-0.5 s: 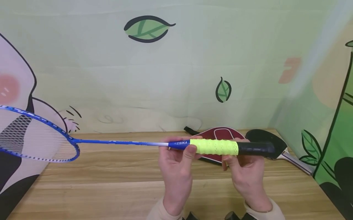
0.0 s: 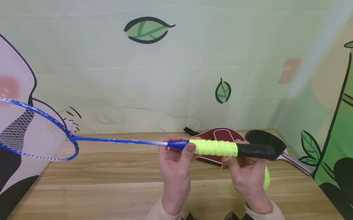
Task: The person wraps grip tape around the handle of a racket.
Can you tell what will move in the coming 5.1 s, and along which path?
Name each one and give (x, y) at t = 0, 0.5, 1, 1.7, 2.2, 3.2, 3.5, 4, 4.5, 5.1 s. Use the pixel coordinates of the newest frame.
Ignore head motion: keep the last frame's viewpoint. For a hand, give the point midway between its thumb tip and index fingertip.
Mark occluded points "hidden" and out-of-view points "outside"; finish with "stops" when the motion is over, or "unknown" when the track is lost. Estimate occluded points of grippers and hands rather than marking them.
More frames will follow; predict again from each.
blue badminton racket: (133, 142) (127, 146) (130, 146) (129, 151) (130, 152) (125, 147) (127, 145) (126, 146) (128, 144) (127, 143)

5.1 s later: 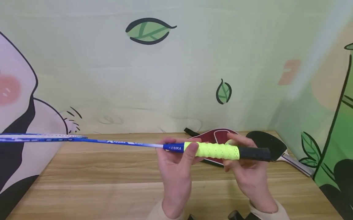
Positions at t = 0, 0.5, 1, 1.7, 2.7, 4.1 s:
blue badminton racket: (129, 144) (125, 146) (126, 144) (131, 142) (128, 142) (119, 147)

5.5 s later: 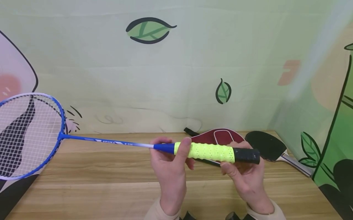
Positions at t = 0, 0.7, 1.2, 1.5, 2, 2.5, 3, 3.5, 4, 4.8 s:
blue badminton racket: (120, 143) (120, 143) (121, 145) (122, 145) (121, 145) (119, 147) (121, 146) (123, 144) (122, 150) (121, 149)
neon yellow grip tape: (208, 152) (208, 152) (213, 149) (213, 147) (212, 146) (211, 147) (214, 150) (217, 150) (217, 146) (215, 146)
left hand: (178, 137) (178, 138) (183, 140) (183, 139) (182, 139) (181, 138) (183, 140) (185, 140) (186, 140) (182, 139)
right hand: (217, 153) (218, 154) (222, 150) (221, 148) (220, 147) (218, 148) (224, 147) (227, 149) (227, 147) (224, 146)

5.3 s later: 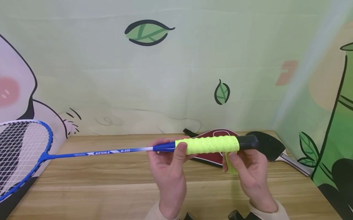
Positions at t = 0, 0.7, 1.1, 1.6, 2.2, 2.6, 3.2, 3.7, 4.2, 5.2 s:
blue badminton racket: (115, 152) (117, 148) (119, 148) (118, 149) (119, 148) (121, 147) (122, 144) (118, 145) stops

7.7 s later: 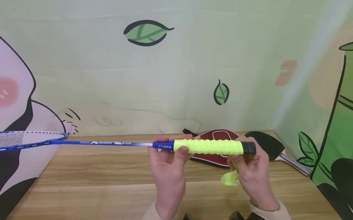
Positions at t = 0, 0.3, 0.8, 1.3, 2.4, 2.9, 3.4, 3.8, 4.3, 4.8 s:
blue badminton racket: (115, 144) (113, 147) (115, 150) (119, 147) (115, 149) (116, 144) (119, 143) (122, 142) (119, 150) (112, 151)
neon yellow grip tape: (211, 147) (209, 145) (211, 144) (214, 147) (212, 146) (209, 149) (210, 152) (211, 155) (212, 151) (209, 152)
right hand: (223, 144) (221, 144) (224, 144) (225, 144) (225, 142) (224, 146) (227, 150) (230, 155) (229, 151) (225, 147)

